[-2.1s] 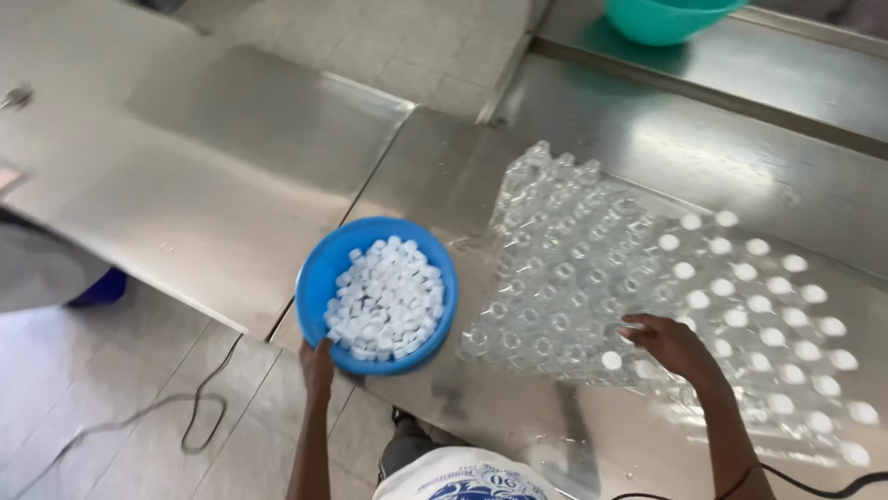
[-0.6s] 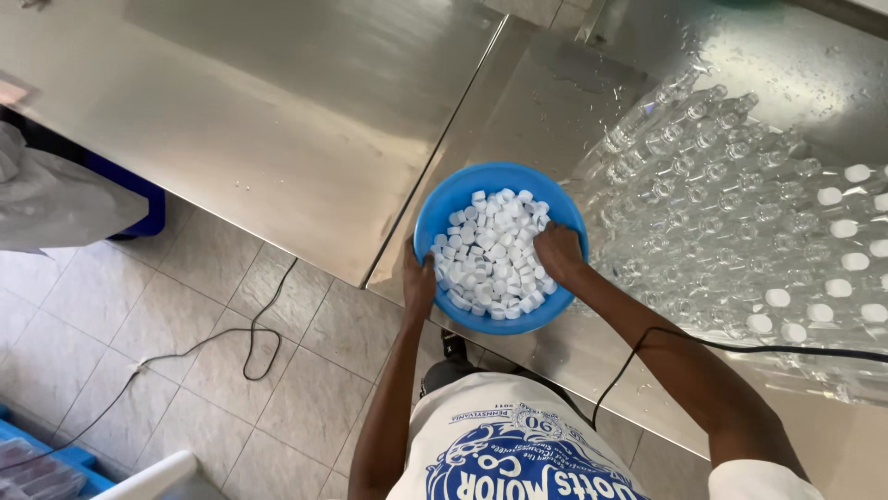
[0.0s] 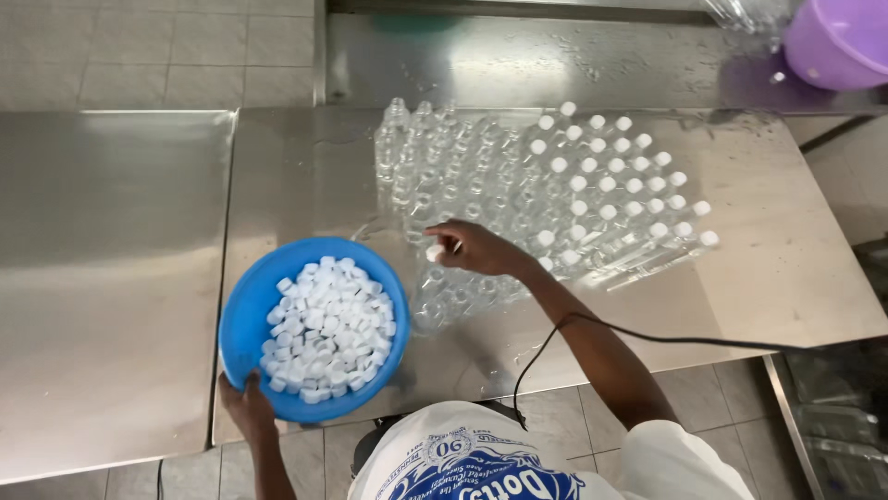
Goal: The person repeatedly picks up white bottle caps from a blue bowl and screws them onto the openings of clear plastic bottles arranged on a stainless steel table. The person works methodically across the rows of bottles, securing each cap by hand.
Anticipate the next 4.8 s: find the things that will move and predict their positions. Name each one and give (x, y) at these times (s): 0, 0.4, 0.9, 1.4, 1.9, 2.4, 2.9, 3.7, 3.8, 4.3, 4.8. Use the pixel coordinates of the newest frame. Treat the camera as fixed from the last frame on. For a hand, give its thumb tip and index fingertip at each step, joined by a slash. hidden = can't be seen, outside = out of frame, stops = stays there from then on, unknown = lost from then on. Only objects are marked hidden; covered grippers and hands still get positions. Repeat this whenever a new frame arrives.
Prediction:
white bottle cap: (436, 253) (553, 210) (543, 211) (549, 205) (553, 211) stops
white bottle cap: hidden hidden hidden hidden hidden (313, 350) (554, 183) stops
right hand: (437, 259)/(422, 234) (548, 216)/(549, 208) (541, 214)/(532, 214) (545, 209)/(542, 205) (299, 372)/(291, 374) (315, 348)/(300, 353) (544, 195)/(543, 177) (543, 189)/(535, 191) (544, 191)/(537, 192) (542, 181)/(537, 178) (339, 339)/(334, 330)

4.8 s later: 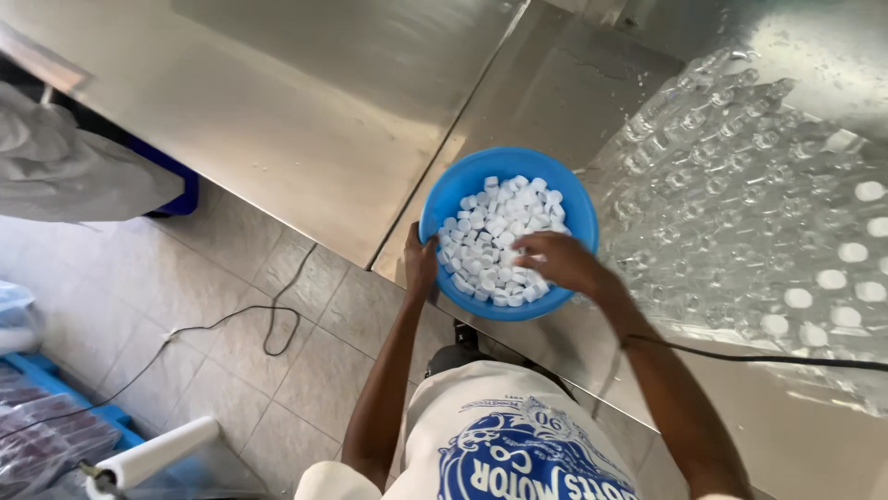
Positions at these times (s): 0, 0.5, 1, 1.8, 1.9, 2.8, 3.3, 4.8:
white bottle cap: hidden hidden (736, 268) (842, 217) (844, 219) (834, 217) stops
right hand: (515, 258)/(512, 248) (467, 270)/(472, 264) (732, 269)/(716, 256) (815, 227)/(831, 208) (848, 206)/(832, 211) (835, 212)/(825, 203) (534, 230)/(520, 222) (793, 240)/(781, 240)

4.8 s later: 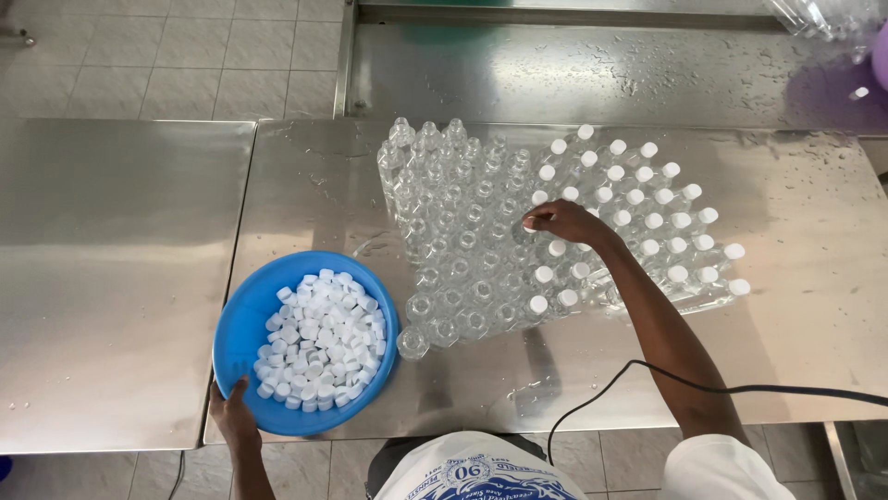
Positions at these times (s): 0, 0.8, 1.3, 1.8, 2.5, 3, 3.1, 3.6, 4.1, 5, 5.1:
white bottle cap: hidden hidden hidden (404, 263) (520, 250) stops
white bottle cap: hidden hidden hidden hidden hidden hidden hidden hidden (364, 304) (508, 282) (509, 280)
right hand: (524, 223)/(523, 224) (468, 236)/(463, 223) (345, 329)/(354, 320) (402, 271)/(403, 260) (518, 250)/(512, 246) (519, 256)/(511, 250) (515, 252)/(510, 247) (375, 314)/(366, 316) (372, 314)/(362, 301) (505, 282)/(504, 279) (508, 283)/(504, 277)

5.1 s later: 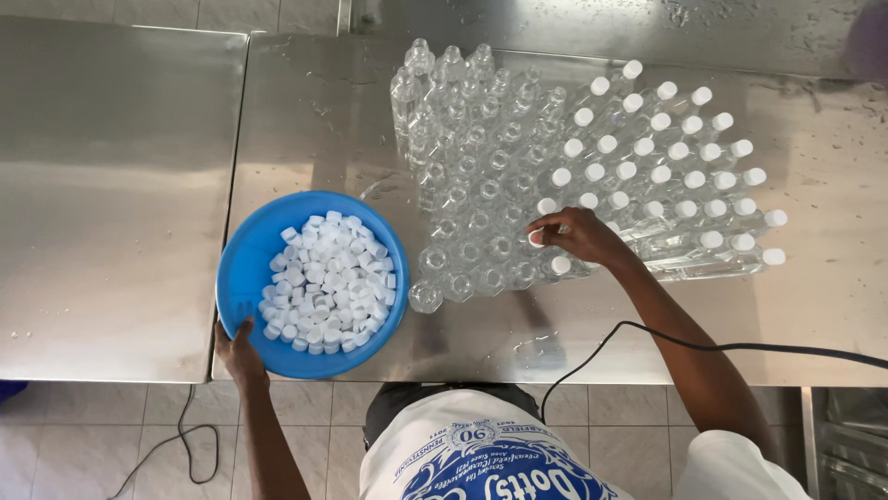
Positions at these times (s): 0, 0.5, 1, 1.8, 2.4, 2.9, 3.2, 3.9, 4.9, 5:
white bottle cap: hidden hidden hidden (481, 242) (525, 273) stops
right hand: (533, 240)/(528, 233) (537, 237)/(536, 227) (380, 278)/(373, 273) (478, 256)/(471, 235) (522, 269)/(519, 256) (518, 262)/(515, 256) (526, 264)/(527, 256) (388, 298)/(384, 299) (488, 281)/(483, 266) (488, 278)/(481, 267)

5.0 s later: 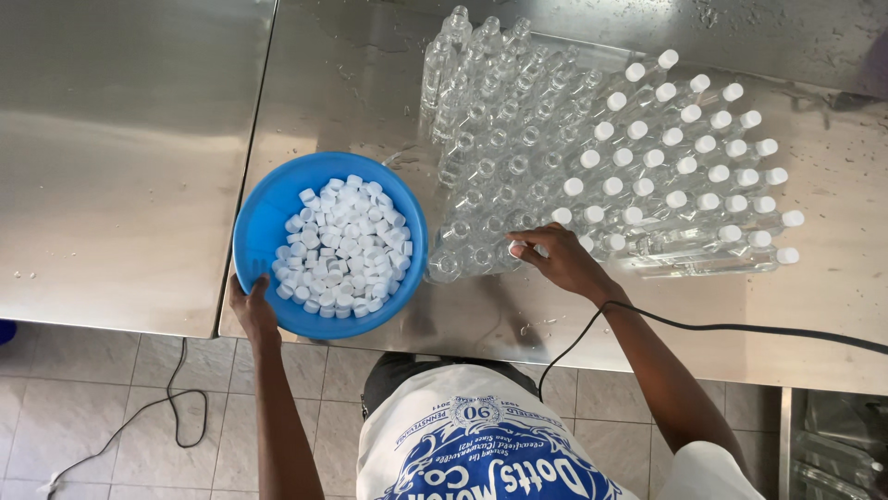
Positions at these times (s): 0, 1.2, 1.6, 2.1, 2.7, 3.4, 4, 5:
white bottle cap: hidden hidden hidden (433, 249) (532, 217) stops
right hand: (515, 250)/(507, 240) (466, 249)/(462, 230) (382, 290)/(379, 290) (438, 264)/(428, 238) (527, 221)/(528, 207) (529, 218)/(524, 211) (374, 277)/(360, 276) (546, 193)/(546, 169)

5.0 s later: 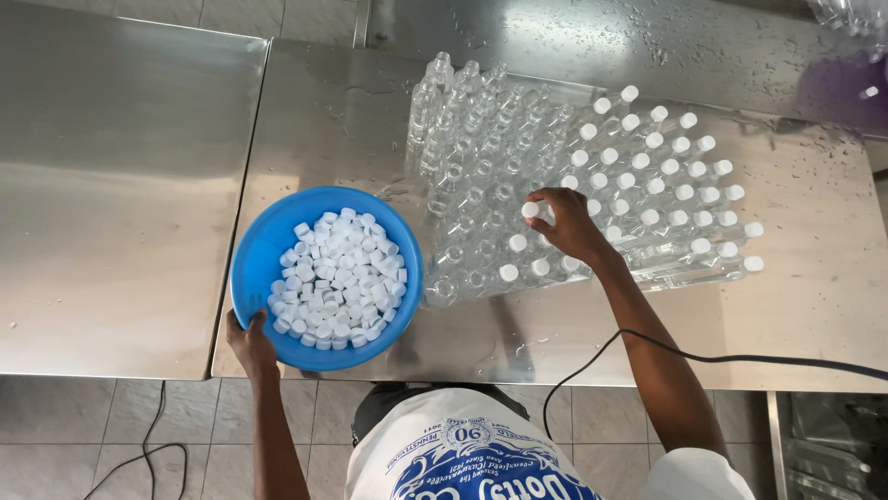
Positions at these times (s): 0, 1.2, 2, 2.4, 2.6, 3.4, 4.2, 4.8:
white bottle cap: hidden hidden hidden (511, 201) (545, 185) stops
right hand: (529, 220)/(528, 199) (469, 224)/(474, 206) (349, 314)/(337, 313) (505, 211)/(505, 189) (537, 190)/(540, 176) (536, 186)/(529, 177) (305, 328)/(316, 312) (367, 312)/(356, 292)

